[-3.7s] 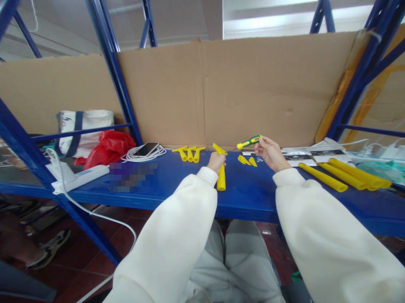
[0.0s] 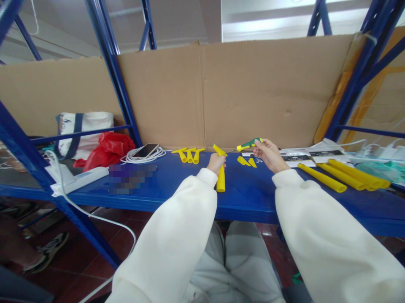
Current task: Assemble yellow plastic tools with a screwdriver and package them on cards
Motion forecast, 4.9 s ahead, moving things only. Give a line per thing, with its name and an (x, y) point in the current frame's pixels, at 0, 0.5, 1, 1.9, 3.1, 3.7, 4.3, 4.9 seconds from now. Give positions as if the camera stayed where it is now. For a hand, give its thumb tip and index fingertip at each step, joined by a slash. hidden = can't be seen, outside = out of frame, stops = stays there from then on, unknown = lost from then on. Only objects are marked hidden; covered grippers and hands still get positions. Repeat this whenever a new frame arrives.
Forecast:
green and yellow screwdriver: (247, 145) (248, 146) (249, 144) (250, 155) (237, 170) stops
yellow T-shaped plastic tool: (221, 169) (221, 169) (222, 169) (222, 169) (223, 172) (232, 158) (236, 165) (236, 166)
left hand: (226, 157)/(226, 155) (226, 158)/(225, 156) (227, 157)/(227, 155) (225, 157)/(225, 155) (229, 161)/(230, 158) (232, 161)/(240, 151) (235, 169)/(242, 162) (235, 169)/(243, 163)
right hand: (253, 140)/(257, 143) (254, 139)/(258, 143) (254, 137)/(259, 142) (251, 141)/(259, 146) (236, 167)/(243, 169) (260, 162)/(255, 158) (262, 165)/(256, 161) (257, 162)/(254, 161)

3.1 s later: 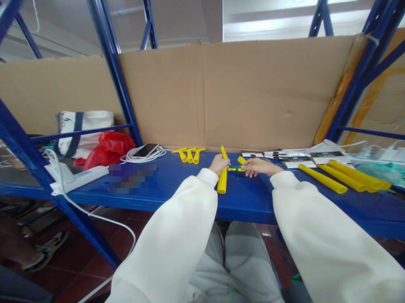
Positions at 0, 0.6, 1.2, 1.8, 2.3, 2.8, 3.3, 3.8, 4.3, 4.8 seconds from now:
yellow T-shaped plastic tool: (223, 172) (232, 158) (236, 166) (236, 166) (236, 166) (236, 167) (236, 167) (233, 161) (233, 160) (232, 158)
left hand: (229, 161)/(231, 158) (233, 161)/(240, 151) (235, 169)/(242, 163) (235, 169)/(243, 164) (235, 169)/(243, 164) (235, 169)/(243, 165) (235, 169)/(243, 164) (230, 165)/(238, 161) (229, 165)/(237, 161) (230, 162)/(236, 158)
right hand: (236, 167)/(243, 170) (261, 163)/(255, 159) (262, 166)/(256, 161) (258, 162)/(254, 162) (258, 163)/(255, 166) (257, 165)/(258, 166) (256, 162)/(255, 165) (242, 158)/(242, 160) (239, 160)/(242, 161) (238, 156)/(242, 160)

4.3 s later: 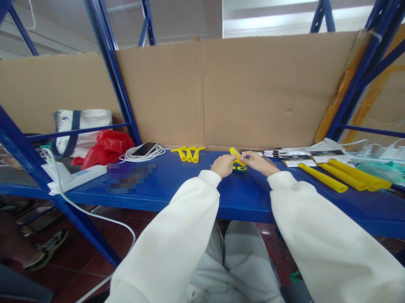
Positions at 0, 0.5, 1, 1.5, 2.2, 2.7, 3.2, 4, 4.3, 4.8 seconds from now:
yellow T-shaped plastic tool: (232, 159) (232, 157) (233, 158) (230, 164) (228, 166) stops
left hand: (228, 164)/(236, 160) (230, 161)/(236, 157) (227, 166)/(243, 153) (232, 166)/(239, 145) (236, 162)/(232, 147) (237, 163)/(236, 145) (237, 164)/(236, 147) (239, 166)/(241, 151) stops
right hand: (239, 159)/(241, 160) (237, 155)/(242, 158) (240, 151)/(244, 156) (265, 159)/(261, 158) (262, 163)/(258, 159) (259, 161)/(256, 163) (258, 162)/(254, 164) (244, 151)/(249, 150) stops

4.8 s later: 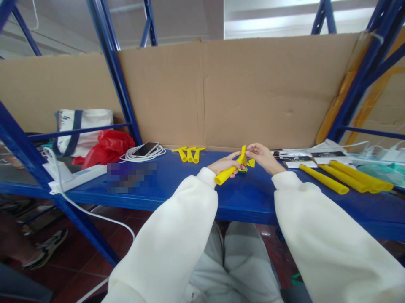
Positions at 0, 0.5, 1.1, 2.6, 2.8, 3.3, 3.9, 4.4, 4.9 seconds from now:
green and yellow screwdriver: (241, 170) (241, 170) (241, 170) (257, 146) (257, 146) (258, 146) (264, 145) (260, 144) (258, 145)
left hand: (240, 169)/(243, 153) (239, 167)/(244, 150) (239, 164)/(242, 147) (232, 163)/(233, 154) (232, 163)/(234, 155) (233, 163)/(234, 153) (235, 161)/(236, 149) (234, 161)/(233, 150) (233, 162)/(233, 152)
right hand: (242, 152)/(248, 150) (244, 150)/(245, 151) (242, 147)/(240, 152) (266, 136)/(264, 142) (267, 134)/(266, 142) (269, 134)/(268, 142) (276, 132)/(275, 144) (271, 132)/(271, 140) (267, 133)/(267, 138)

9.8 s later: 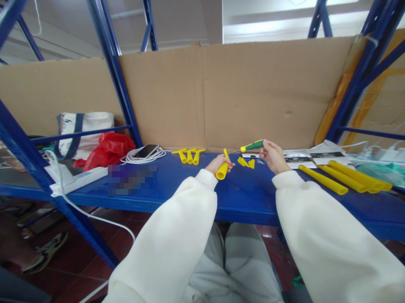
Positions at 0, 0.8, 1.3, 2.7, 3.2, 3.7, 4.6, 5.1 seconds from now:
green and yellow screwdriver: (251, 146) (252, 149) (252, 146) (252, 147) (252, 147) (255, 146) (261, 156) (260, 161)
right hand: (259, 136)/(262, 143) (261, 134)/(266, 146) (259, 136)/(265, 144) (259, 136)/(261, 144) (257, 137)/(263, 145) (261, 136)/(265, 144) (265, 142)/(273, 148) (268, 153)/(268, 158)

